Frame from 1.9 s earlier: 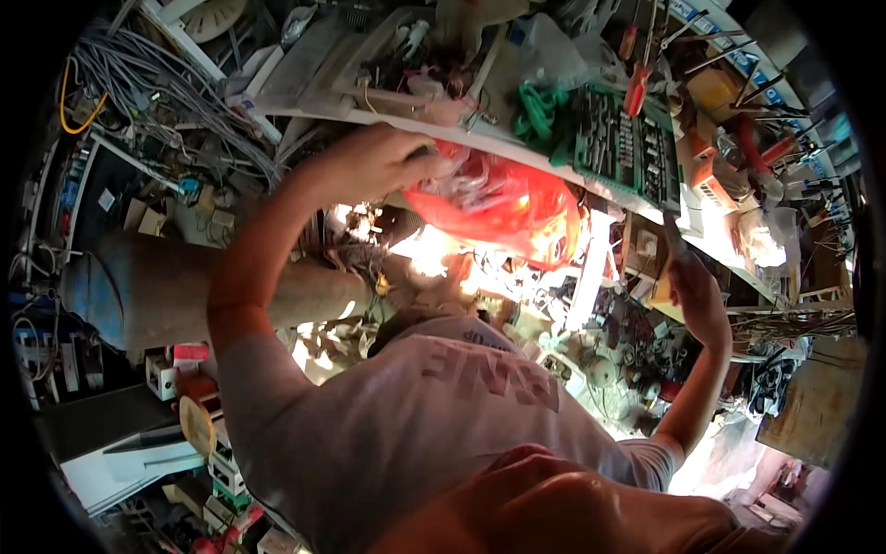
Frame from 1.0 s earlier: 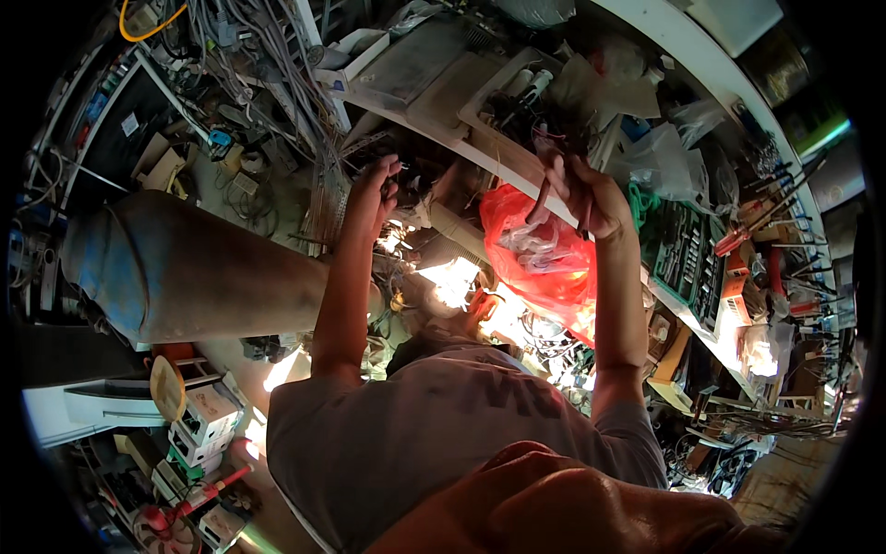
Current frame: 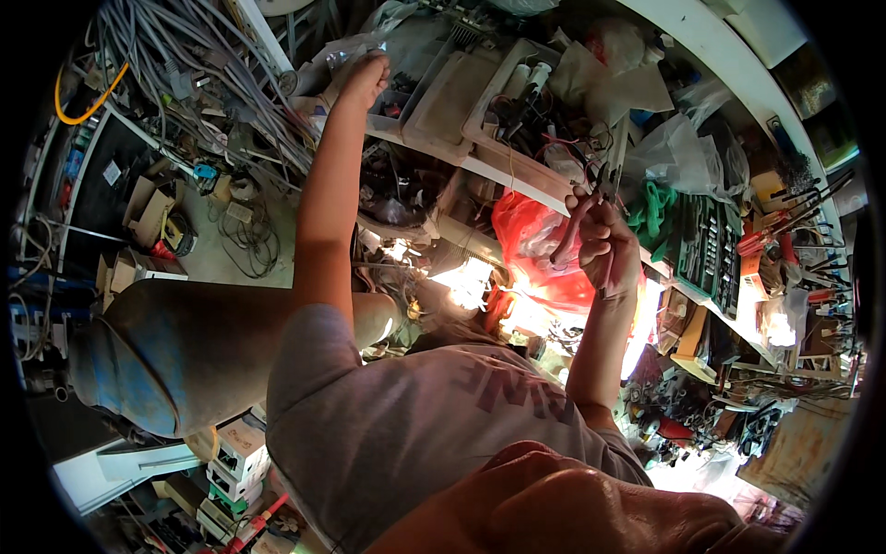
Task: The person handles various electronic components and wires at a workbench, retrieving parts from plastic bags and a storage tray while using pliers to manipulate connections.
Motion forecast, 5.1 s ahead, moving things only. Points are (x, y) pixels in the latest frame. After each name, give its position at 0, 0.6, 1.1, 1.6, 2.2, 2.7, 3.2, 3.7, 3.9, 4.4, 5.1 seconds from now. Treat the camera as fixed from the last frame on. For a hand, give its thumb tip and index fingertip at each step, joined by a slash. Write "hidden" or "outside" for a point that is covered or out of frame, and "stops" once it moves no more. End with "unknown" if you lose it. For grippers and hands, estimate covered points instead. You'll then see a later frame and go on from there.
red-handled pliers: (595, 208) (597, 208) (576, 236) (599, 307) (617, 319) (617, 331) (612, 336) (611, 337) (613, 341) (611, 340) (606, 340)
bundle of red and colored wires: (556, 144) (556, 144) (556, 144) (556, 144) (556, 144) (556, 144) (556, 144) (577, 131) (576, 129) (537, 96) (517, 67)
translucent plastic box lid: (381, 58) (373, 43) (436, 62) stops
left hand: (388, 61)/(388, 52) (408, 32)/(400, 33) (501, 80)/(506, 66) (547, 149)/(546, 142) (587, 93)/(577, 86) (589, 70)/(582, 62) (589, 99)/(577, 101) (582, 155)/(567, 136) (576, 129)/(563, 122) (566, 46)/(560, 52) outside
right hand: (610, 203)/(579, 189) (603, 216)/(574, 204) (566, 260)/(547, 245) (590, 325)/(580, 305) (610, 333)/(599, 317) (610, 342)/(599, 328) (604, 351)/(593, 338) (604, 351)/(591, 338) (606, 355)/(593, 340) (604, 355)/(593, 341) (598, 354)/(586, 339)

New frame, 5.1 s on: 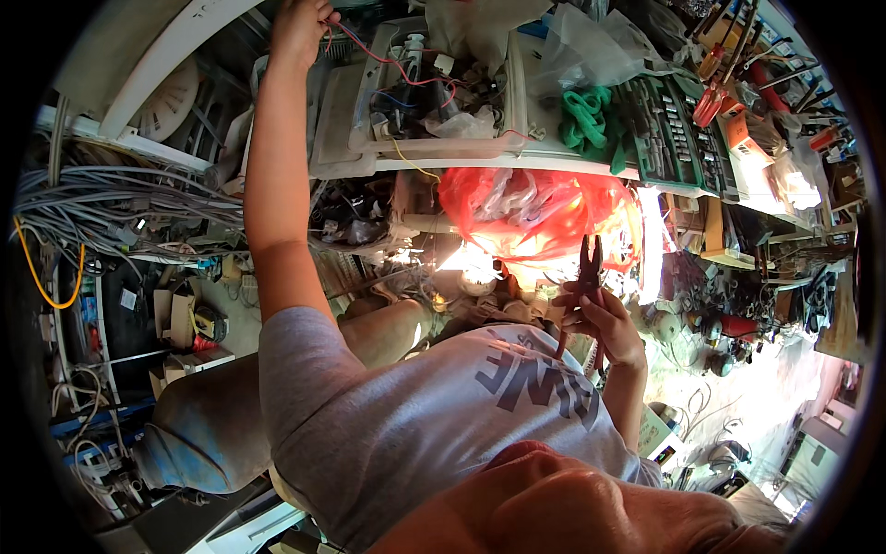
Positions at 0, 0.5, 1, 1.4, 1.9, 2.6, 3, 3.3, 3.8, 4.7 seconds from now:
red-handled pliers: (590, 280) (590, 282) (588, 285) (591, 287) (598, 286) hidden hidden hidden hidden (704, 147)
bundle of red and colored wires: (381, 55) (378, 78) (387, 91) (382, 93) (332, 44) (290, 150) (283, 178) (282, 173) (288, 176) (347, 210)
short red wire: (514, 133) (514, 133) (514, 133) (514, 133) (514, 133) (514, 133) (514, 133) (514, 133) (513, 135) (388, 224)
left hand: outside (381, 40)/(378, 39) (371, 125)/(366, 91) (362, 104)/(357, 88) (330, 55)/(328, 43) (301, 141)/(316, 137) (288, 173)/(299, 168) (285, 163)/(295, 158) (296, 159)/(306, 149) (342, 185)/(366, 170)
right hand: (585, 298)/(569, 286) (585, 299)/(570, 288) (584, 302)/(568, 290) (587, 304)/(570, 293) (595, 304)/(579, 295) (687, 119)/(701, 117) (680, 110)/(714, 94) (641, 125)/(650, 109) (529, 144)/(537, 139) (408, 221)/(408, 204)

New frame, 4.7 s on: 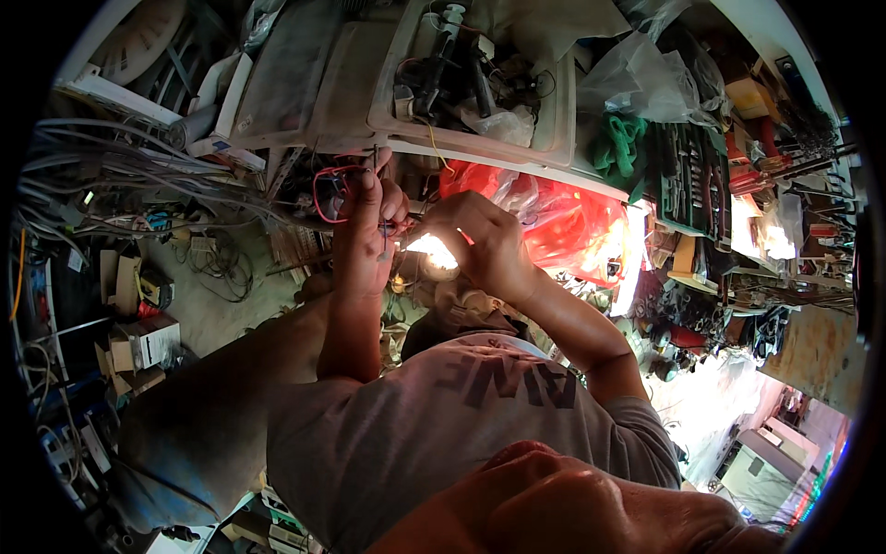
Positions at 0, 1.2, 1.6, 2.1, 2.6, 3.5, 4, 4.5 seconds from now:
bundle of red and colored wires: (346, 194) (400, 193) (409, 202) (372, 214) (272, 242) (611, 296) (616, 420) (618, 293)
black capacitor with yellow lead: hidden (423, 172) (445, 185) (661, 48) (684, 163) (655, 312) (657, 416) (696, 355)
left hand: (366, 173)/(392, 157) (424, 189)/(441, 201) (434, 205)/(445, 223) (382, 198)/(399, 201) (284, 213)/(306, 200) (623, 320)/(609, 312) (628, 438)/(604, 424) (622, 327)/(607, 332)
right hand: (434, 227)/(439, 208) (485, 225)/(477, 220) (459, 178)/(441, 176) (643, 41)/(658, 22) (699, 175)/(671, 147) (650, 322)/(664, 306) (652, 431)/(675, 427) (692, 364)/(682, 357)

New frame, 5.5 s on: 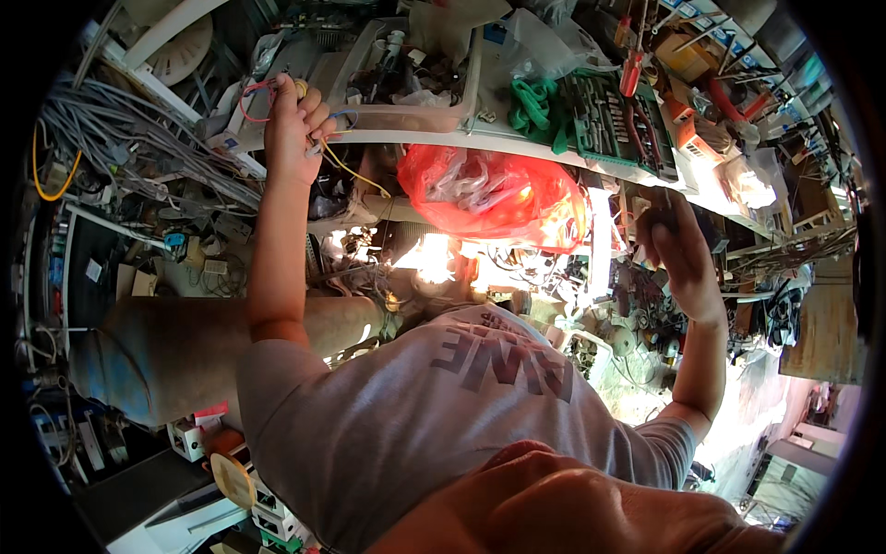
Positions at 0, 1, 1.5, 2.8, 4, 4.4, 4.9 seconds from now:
bundle of red and colored wires: (274, 100) (304, 248) (276, 257) (312, 195) (311, 172) (320, 161) (323, 166)
translucent plastic box lid: (293, 66) (280, 87) (277, 80) (285, 85) stops
thin black wire: hidden hidden hidden hidden (459, 30) (462, 15) (453, 8)
left hand: (283, 69)/(297, 99) (297, 233)/(308, 252) (269, 246)/(285, 261) (318, 184)/(327, 203) (316, 167)/(331, 185) (330, 155)/(346, 164) (336, 159)/(352, 172)
right hand: (659, 223)/(647, 195) (339, 64)/(345, 65) (301, 57)/(300, 64) (460, 56)/(458, 53) (462, 16)/(467, 17) outside/(482, 0) outside/(475, 0)

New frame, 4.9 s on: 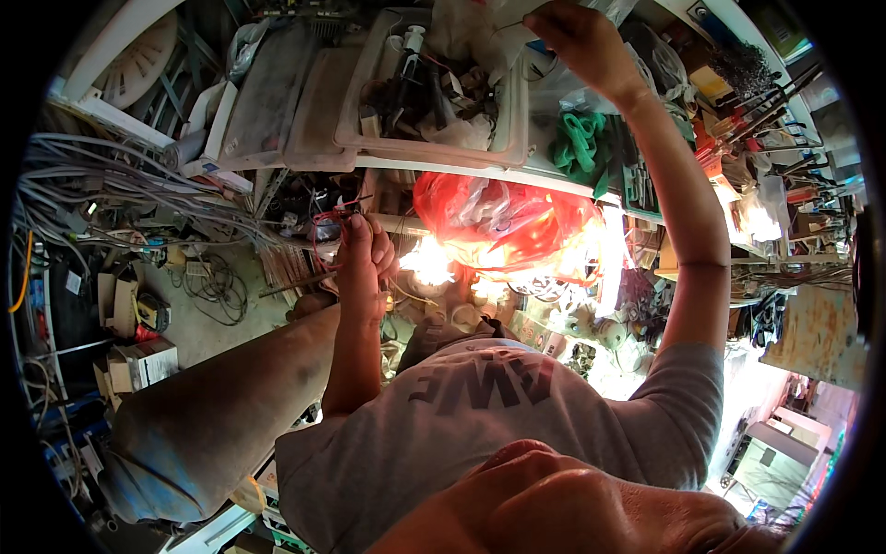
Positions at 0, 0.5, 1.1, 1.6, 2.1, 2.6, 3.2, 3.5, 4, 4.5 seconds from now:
bundle of red and colored wires: (339, 224) (395, 239) (311, 247) (314, 267) (315, 256) (350, 222) (295, 245) (300, 262) (297, 271) (302, 259)
thin black wire: (518, 24) (417, 220) hidden hidden hidden hidden hidden hidden hidden hidden
thin dark wire: hidden hidden hidden hidden outside (371, 164) hidden hidden hidden hidden
left hand: (355, 216)/(376, 231) (383, 223)/(432, 236) (305, 239)/(332, 250) (300, 260)/(325, 273) (308, 245)/(332, 259) (352, 220)/(378, 233) (284, 232)/(313, 246) (289, 253)/(319, 265) (285, 263)/(312, 277) (288, 253)/(315, 269)
right hand: (546, 9)/(547, 18) (433, 239)/(421, 224) (428, 185)/(418, 179) (400, 29)/(407, 16) outside (397, 255)/(391, 248) (466, 99)/(461, 100) (441, 48)/(438, 43) (434, 57)/(439, 54) (450, 40)/(449, 32)

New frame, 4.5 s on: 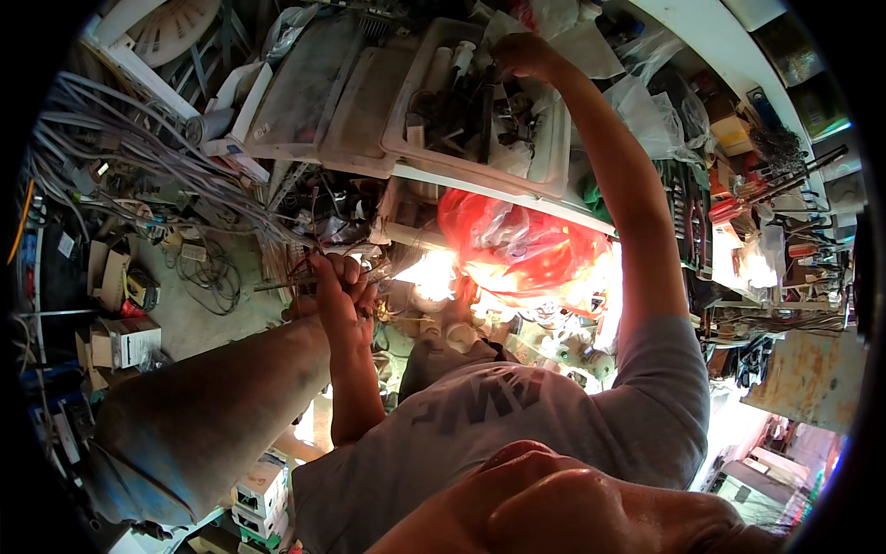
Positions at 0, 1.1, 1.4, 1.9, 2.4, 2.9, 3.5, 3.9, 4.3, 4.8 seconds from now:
bundle of red and colored wires: (327, 263) (420, 245) (455, 240) (454, 233) (462, 233) (522, 346) (313, 215) (311, 217) (302, 299) (313, 289)
small block component with black leads: hidden hidden hidden hidden (504, 189) (679, 188) (483, 169) hidden hidden hidden
left hand: (312, 254)/(338, 275) (401, 229)/(425, 246) (446, 210)/(469, 222) (441, 197)/(464, 213) (482, 229)/(484, 253) (517, 303)/(520, 307) (311, 196)/(319, 192) (306, 207)/(315, 199) (293, 284)/(301, 277) (293, 280)/(303, 274)
right hand: (495, 61)/(494, 53) (546, 75)/(542, 72) (503, 274)/(498, 266) (529, 258)/(520, 251) (509, 190)/(489, 186) (682, 181)/(673, 168) (492, 169)/(475, 171) (364, 69)/(372, 76) (352, 64)/(356, 64) (347, 43)/(347, 40)

